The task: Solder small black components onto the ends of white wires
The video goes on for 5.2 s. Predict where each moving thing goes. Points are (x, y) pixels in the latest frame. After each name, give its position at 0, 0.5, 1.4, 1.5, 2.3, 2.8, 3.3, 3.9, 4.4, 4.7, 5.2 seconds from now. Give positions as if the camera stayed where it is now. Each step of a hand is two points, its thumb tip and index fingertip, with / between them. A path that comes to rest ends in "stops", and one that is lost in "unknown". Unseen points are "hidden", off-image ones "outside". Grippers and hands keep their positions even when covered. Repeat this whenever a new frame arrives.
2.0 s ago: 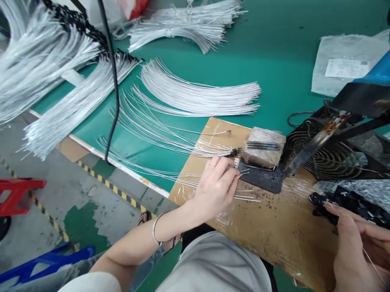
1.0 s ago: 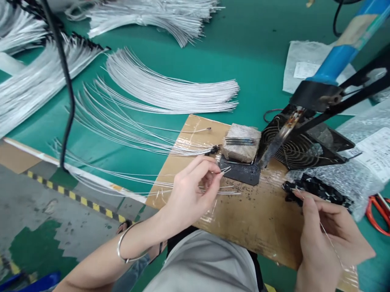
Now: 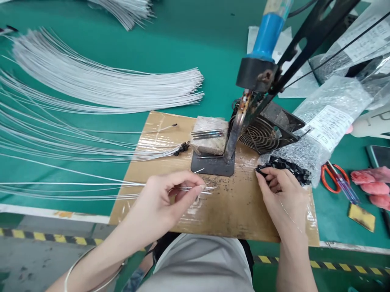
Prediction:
pair of white wires: (82, 180) (84, 177) (94, 176) (96, 176) (99, 172) (100, 167) (109, 158) (108, 155) (108, 154) (104, 154) (99, 153)
small black component: (258, 170) (264, 176) (234, 188) (228, 188) (221, 188) (224, 179) (227, 166) stops
thin solder wire piece: (286, 213) (294, 212) (267, 212) (262, 212) (256, 208) (251, 202) (251, 200) (252, 196) stops
left hand: (200, 186)/(203, 194) (203, 186)/(203, 195) (207, 184)/(206, 192) (208, 185)/(208, 192) (213, 185)/(211, 194) (213, 176)/(213, 185) (218, 165)/(217, 174) (217, 161)/(216, 169) stops
right hand: (260, 172)/(260, 172) (265, 178)/(265, 176) (236, 187)/(235, 182) (230, 187)/(228, 185) (224, 187)/(220, 184) (250, 187)/(242, 182) (239, 179)/(239, 191) stops

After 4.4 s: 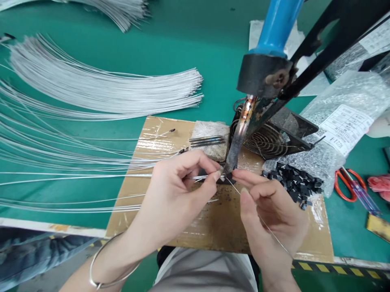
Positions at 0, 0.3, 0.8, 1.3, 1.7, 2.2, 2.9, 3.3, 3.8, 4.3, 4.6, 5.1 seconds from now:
pair of white wires: (88, 176) (83, 176) (78, 176) (75, 176) (72, 176) (72, 175) (71, 176) (68, 176) (66, 176) (68, 176) (66, 176) (65, 175)
thin solder wire piece: (259, 216) (259, 217) (260, 218) (259, 218) (258, 220) (257, 220) (257, 221) (258, 223) (258, 222) (257, 225) stops
right hand: (241, 191)/(244, 205) (240, 194)/(245, 205) (241, 192)/(245, 206) (239, 190)/(243, 205) (239, 192)/(241, 206) (238, 191)/(240, 205) (239, 190)/(240, 203) (238, 190)/(239, 202) (239, 190)/(239, 203) (238, 190)/(238, 202) stops

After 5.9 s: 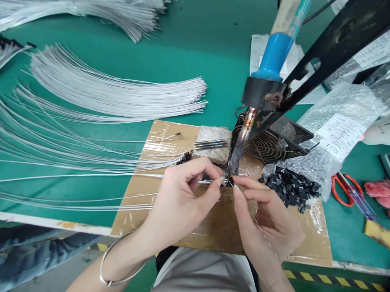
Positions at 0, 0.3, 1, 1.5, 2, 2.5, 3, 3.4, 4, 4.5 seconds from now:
pair of white wires: (91, 172) (91, 172) (86, 173) (58, 169) hidden hidden hidden hidden hidden hidden
small black component: (230, 180) (230, 180) (223, 183) (178, 144) hidden hidden hidden hidden hidden hidden
thin solder wire piece: (257, 224) (256, 224) (272, 225) (287, 234) (300, 227) (302, 229) (303, 232) (301, 233) (299, 234) (312, 233)
pair of white wires: hidden hidden hidden hidden (81, 212) (81, 212) (82, 213) (86, 212) (71, 205) (73, 201)
small black component: hidden hidden hidden hidden hidden hidden hidden hidden (260, 183) (269, 188)
left hand: (218, 178)/(221, 188) (218, 177)/(221, 187) (210, 184)/(215, 193) (162, 153)/(167, 157) (183, 189)/(186, 187) (195, 196)/(198, 198) (199, 195)/(206, 197) (201, 195)/(208, 195) (197, 196)/(204, 197) (206, 202)/(209, 210)
right hand: (236, 190)/(237, 199) (235, 190)/(236, 198) (252, 192)/(254, 199) (265, 191)/(268, 200) (281, 191)/(282, 202) (280, 191)/(282, 201) (282, 192)/(283, 201) (289, 190)/(284, 185) (265, 182)/(264, 182) (272, 191)/(274, 187)

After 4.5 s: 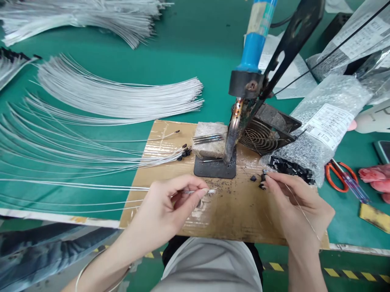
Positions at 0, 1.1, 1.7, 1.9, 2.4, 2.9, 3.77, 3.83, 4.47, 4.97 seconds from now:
thin solder wire piece: (303, 213) (268, 210) (266, 208) (267, 208) (263, 206) (262, 207) (255, 201) (255, 201) (262, 205) hidden
pair of white wires: (88, 186) (110, 176) (114, 175) (115, 175) (114, 174) (114, 173) (117, 169) (118, 168) (112, 164) (117, 164)
small black component: (264, 176) (234, 186) (232, 185) (232, 185) (226, 183) (226, 184) (228, 173) (228, 172) (225, 168) (226, 169)
left hand: (204, 190)/(207, 197) (211, 183)/(211, 190) (213, 181)/(214, 187) (214, 181)/(216, 188) (219, 182)/(218, 191) (220, 182)/(221, 190) (219, 172)/(220, 180) (219, 171)/(220, 180) (217, 167)/(216, 173) (219, 167)/(217, 173)
right hand: (267, 179)/(268, 174) (237, 184)/(234, 182) (234, 183)/(232, 181) (234, 183)/(232, 182) (229, 182)/(227, 180) (229, 183)/(225, 180) (244, 184)/(243, 193) (242, 183)/(241, 192) unknown

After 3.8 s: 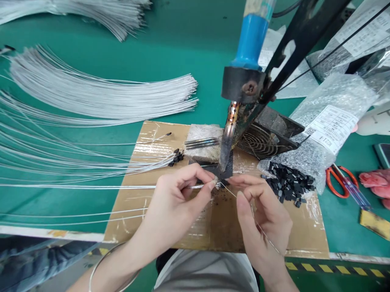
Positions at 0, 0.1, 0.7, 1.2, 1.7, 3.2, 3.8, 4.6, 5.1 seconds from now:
thin solder wire piece: (253, 216) (253, 216) (261, 221) hidden hidden hidden hidden hidden hidden
pair of white wires: (87, 187) (87, 186) (81, 182) (86, 181) (87, 180) (83, 179) (79, 179) (77, 180) (76, 180)
small black component: (224, 183) (224, 182) (220, 177) stops
thin solder wire piece: hidden hidden hidden (263, 221) (253, 215) (256, 218) (256, 219) (253, 218) (252, 217)
left hand: (213, 182)/(214, 191) (214, 181)/(214, 191) (212, 177)/(211, 182) stops

